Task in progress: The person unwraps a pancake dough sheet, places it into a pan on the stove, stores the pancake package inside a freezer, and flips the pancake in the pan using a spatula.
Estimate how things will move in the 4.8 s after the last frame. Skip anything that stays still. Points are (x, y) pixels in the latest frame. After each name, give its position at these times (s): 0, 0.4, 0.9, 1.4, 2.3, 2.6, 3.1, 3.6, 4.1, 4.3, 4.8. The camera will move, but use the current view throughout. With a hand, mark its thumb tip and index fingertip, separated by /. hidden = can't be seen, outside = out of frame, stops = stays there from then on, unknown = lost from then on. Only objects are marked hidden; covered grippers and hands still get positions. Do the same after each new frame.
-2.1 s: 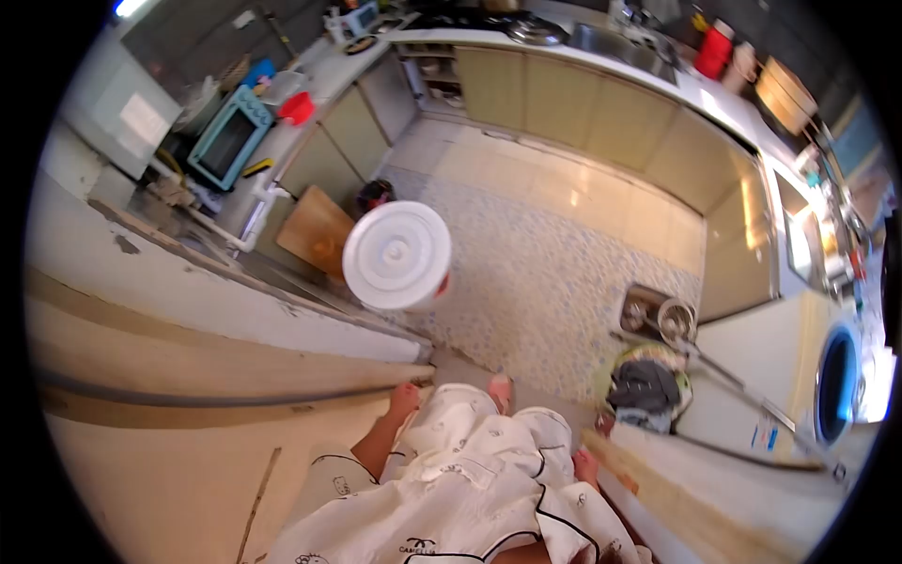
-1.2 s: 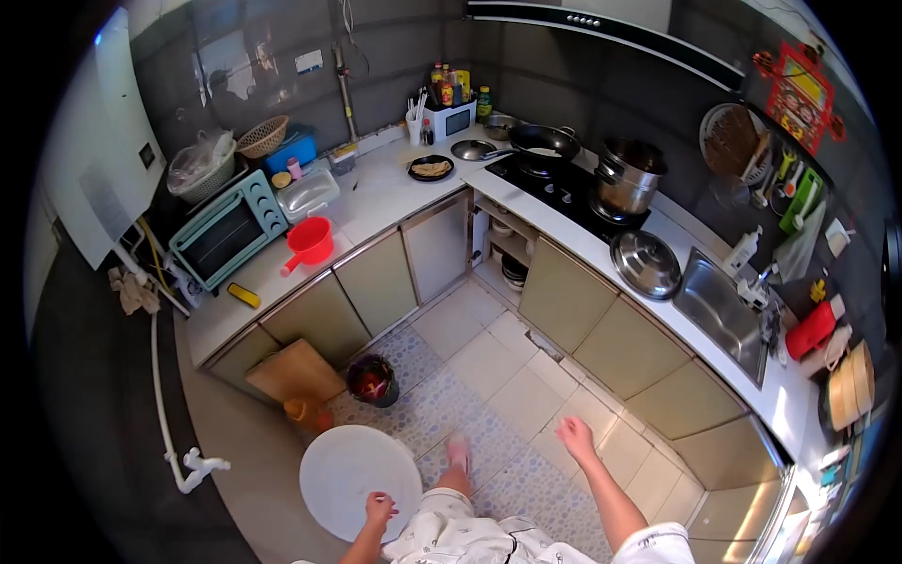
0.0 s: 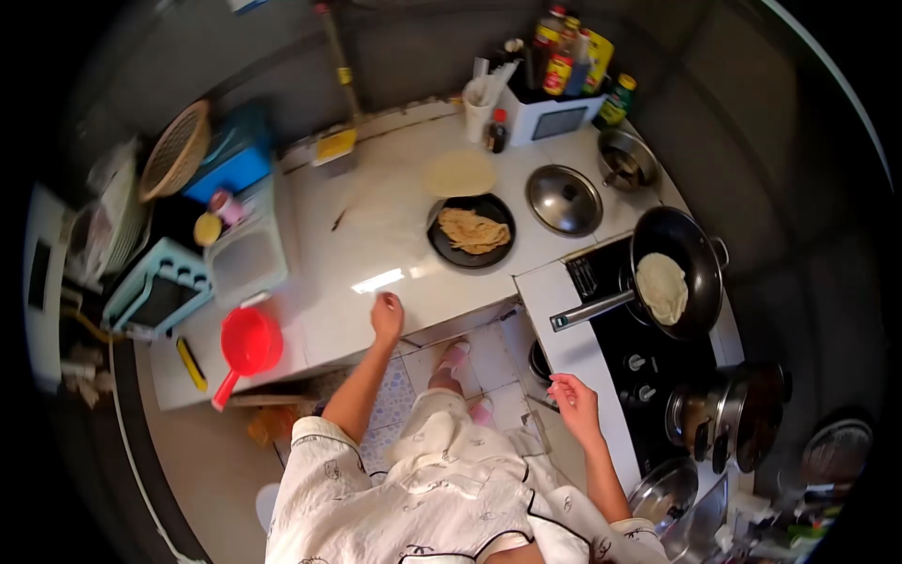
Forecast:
metal spatula with dark red handle: (610, 175) (610, 175) (615, 174) (629, 143) (633, 131) (623, 147) (633, 158) (652, 163) stops
left hand: (393, 296)/(390, 296) (512, 184)/(512, 189) (610, 165)/(608, 178) (625, 140)/(615, 138) (624, 131)/(618, 126) (626, 155)/(623, 144) (621, 192)/(617, 161) (449, 270)/(443, 254) (431, 273)/(431, 267) (433, 282)/(432, 277) (438, 279)/(440, 276)
right hand: (555, 385)/(551, 382) (601, 346)/(584, 356) (585, 415)/(581, 413) (595, 377)/(591, 376) (605, 342)/(603, 340) (634, 220)/(637, 214) (620, 167)/(611, 177) (653, 186)/(659, 183) (649, 198)/(656, 194) stops

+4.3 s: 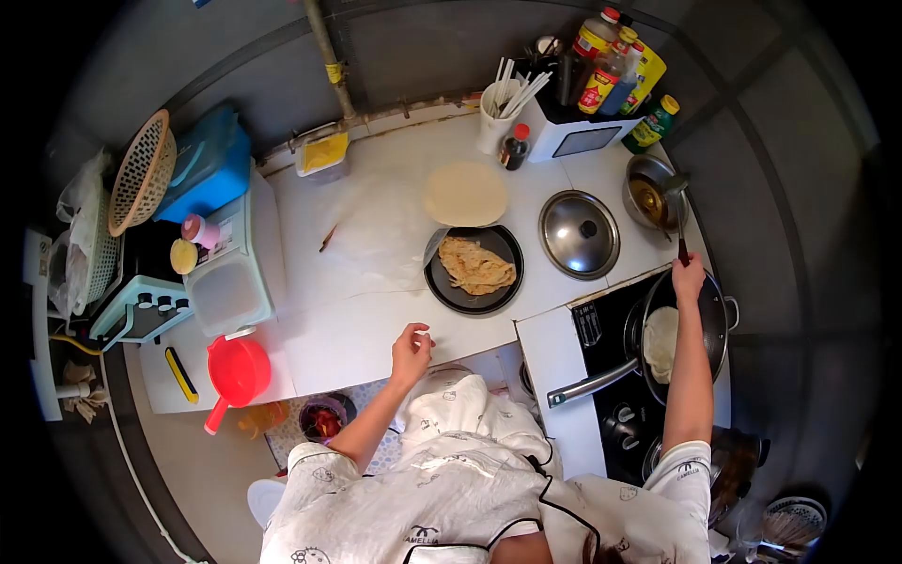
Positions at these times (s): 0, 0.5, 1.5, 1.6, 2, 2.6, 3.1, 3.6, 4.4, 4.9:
metal spatula with dark red handle: (679, 223) (682, 218) (682, 227) (680, 229) (679, 243) (692, 242) (688, 245) (692, 251) (703, 241) (685, 236)
round raw dough sheet: (465, 195) (465, 195) (465, 195) (465, 195) (465, 195) (468, 188) (401, 185) (330, 343) stops
left hand: (428, 336)/(428, 329) (434, 334)/(436, 329) (444, 334)/(447, 332) (444, 335)/(448, 334) (436, 248)/(435, 243) (432, 188)/(438, 197) (369, 191)/(376, 189) (283, 359)/(285, 360) (343, 322)/(329, 313) (372, 325)/(365, 315)
right hand: (677, 259)/(686, 255) (674, 258)/(683, 258) (674, 264)/(680, 264) (674, 266)/(681, 267) (676, 264)/(674, 268) (689, 272)/(686, 275) (698, 263)/(694, 263) (697, 262)/(690, 261) (704, 265)/(695, 267) (677, 260)/(666, 260)

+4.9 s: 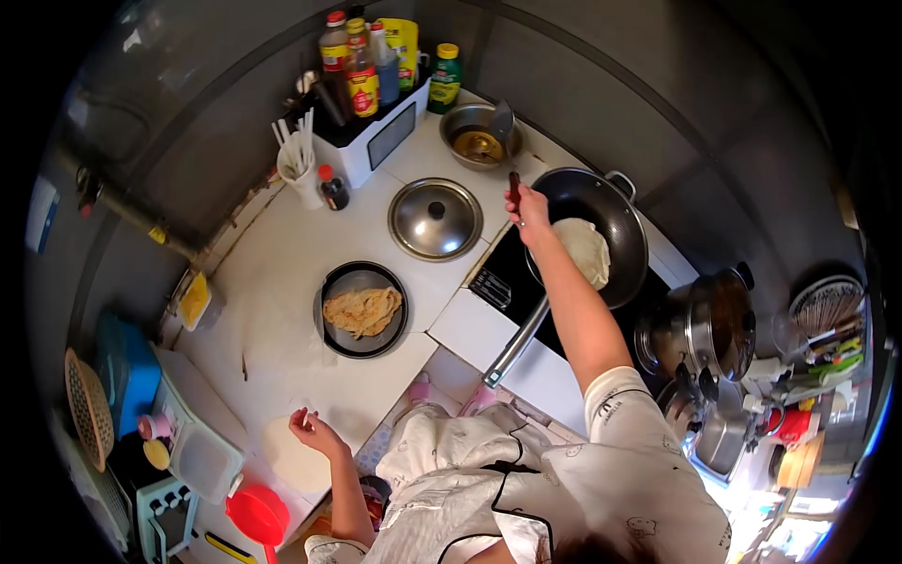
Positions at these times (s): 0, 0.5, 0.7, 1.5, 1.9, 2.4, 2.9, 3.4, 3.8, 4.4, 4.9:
metal spatula with dark red handle: (510, 158) (650, 265) (635, 302) (599, 299) (630, 310) (643, 298) (647, 298) (649, 284) (649, 273) (654, 287) (642, 272)
left hand: (311, 415)/(302, 410) (350, 358)/(344, 351) (389, 340)/(386, 332) (409, 350)/(408, 346) (406, 353)/(405, 350) (402, 351)/(401, 347) (404, 353)/(404, 350) (409, 347)/(409, 346) (400, 351)/(399, 350) (406, 348)/(406, 349) (430, 347)/(432, 348)
right hand: (522, 182)/(511, 190) (662, 301)/(668, 275) (669, 341)/(666, 319) (615, 338)/(618, 319) (661, 349)/(657, 328) (676, 321)/(669, 313) (680, 325)/(672, 309) (671, 303)/(664, 295) (665, 300)/(664, 287) (683, 308)/(675, 301) (655, 306)/(655, 296)

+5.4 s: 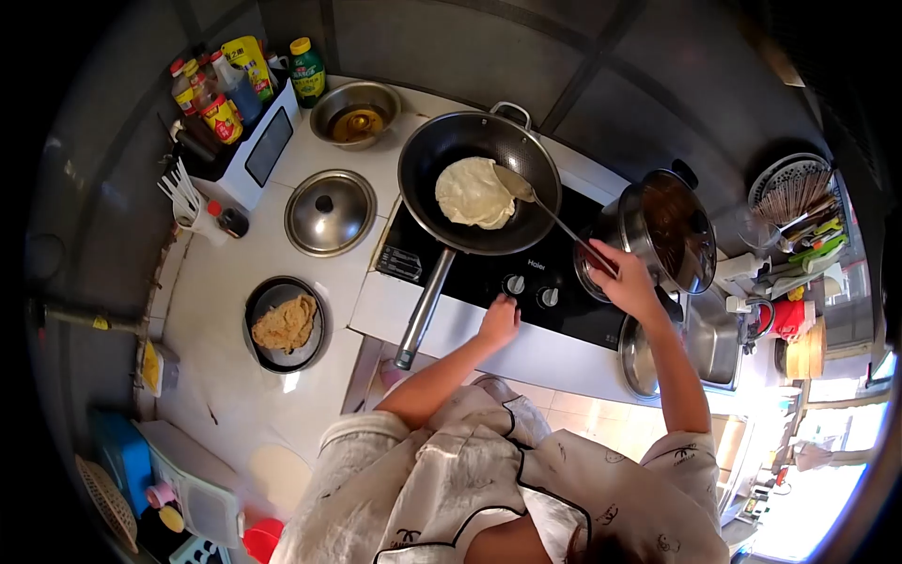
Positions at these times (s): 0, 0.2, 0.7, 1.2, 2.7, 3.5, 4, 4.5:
metal spatula with dark red handle: (554, 219) (557, 225) (542, 225) (494, 221) (499, 228) (550, 211) (529, 231) (447, 233)
left hand: (516, 312)/(513, 308) (523, 290)/(516, 280) (519, 287)/(520, 280) (512, 345)/(509, 326) (426, 375)/(427, 357) (417, 364)/(419, 349) (399, 357)/(401, 342) (401, 354)/(402, 338)
right hand: (594, 272)/(594, 239) (604, 287)/(604, 254) (594, 272)/(588, 243) (539, 263)/(533, 233) (565, 271)/(550, 241) (603, 250)/(593, 227) (568, 222)/(554, 229) (476, 238)/(469, 239)

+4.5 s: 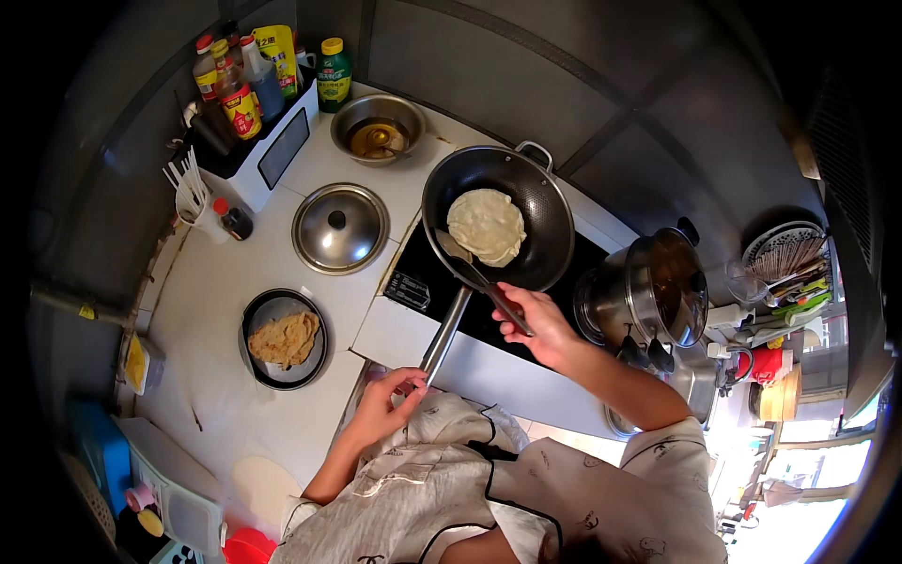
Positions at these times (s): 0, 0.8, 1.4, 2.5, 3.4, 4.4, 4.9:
metal spatula with dark red handle: (479, 279) (510, 253) (510, 276) (533, 299) (513, 279) (539, 251) (555, 288)
left hand: (422, 392)/(424, 377) (408, 396)/(408, 380) (410, 393)/(411, 376) (411, 389)/(412, 373) (424, 388)/(426, 375) (421, 407)/(423, 395) (420, 402)/(422, 391)
right hand: (509, 290)/(498, 287) (570, 258)/(542, 262) (547, 276)/(528, 275) (560, 330)/(554, 318) (522, 293)/(515, 298) (566, 306)/(570, 285) (594, 311)/(586, 302)

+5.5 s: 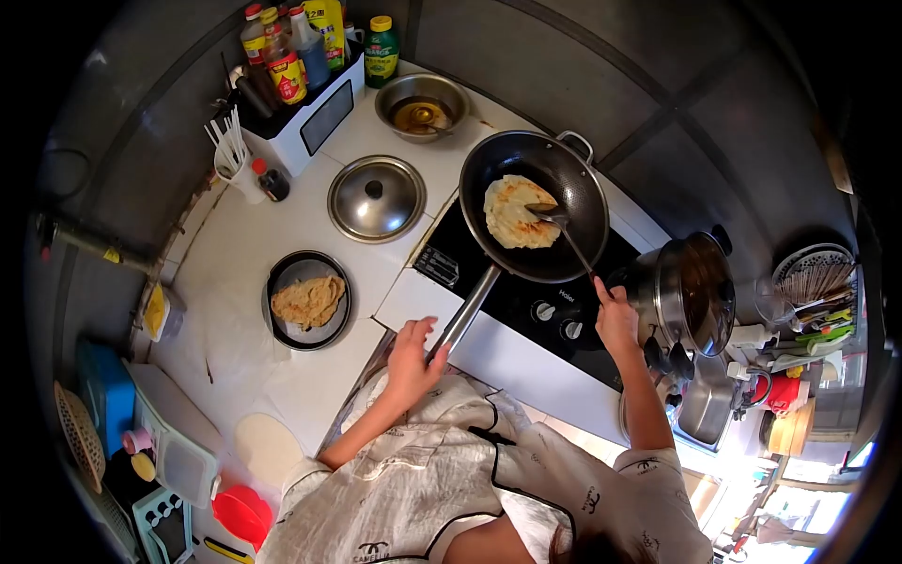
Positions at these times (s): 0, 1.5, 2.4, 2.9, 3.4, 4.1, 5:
metal spatula with dark red handle: (574, 248) (579, 258) (588, 280) (584, 260) (551, 237) (571, 246) (563, 258)
left hand: (445, 342)/(434, 318) (456, 326)/(452, 308) (458, 326)/(453, 305) (458, 326)/(451, 305) (460, 328)/(453, 309) (461, 329)/(456, 311) (460, 326)/(445, 319)
right hand: (605, 311)/(598, 279) (627, 321)/(612, 291) (637, 332)/(622, 307) (624, 325)/(614, 294) (576, 300)/(569, 266) (587, 307)/(594, 273) (573, 321)/(582, 294)

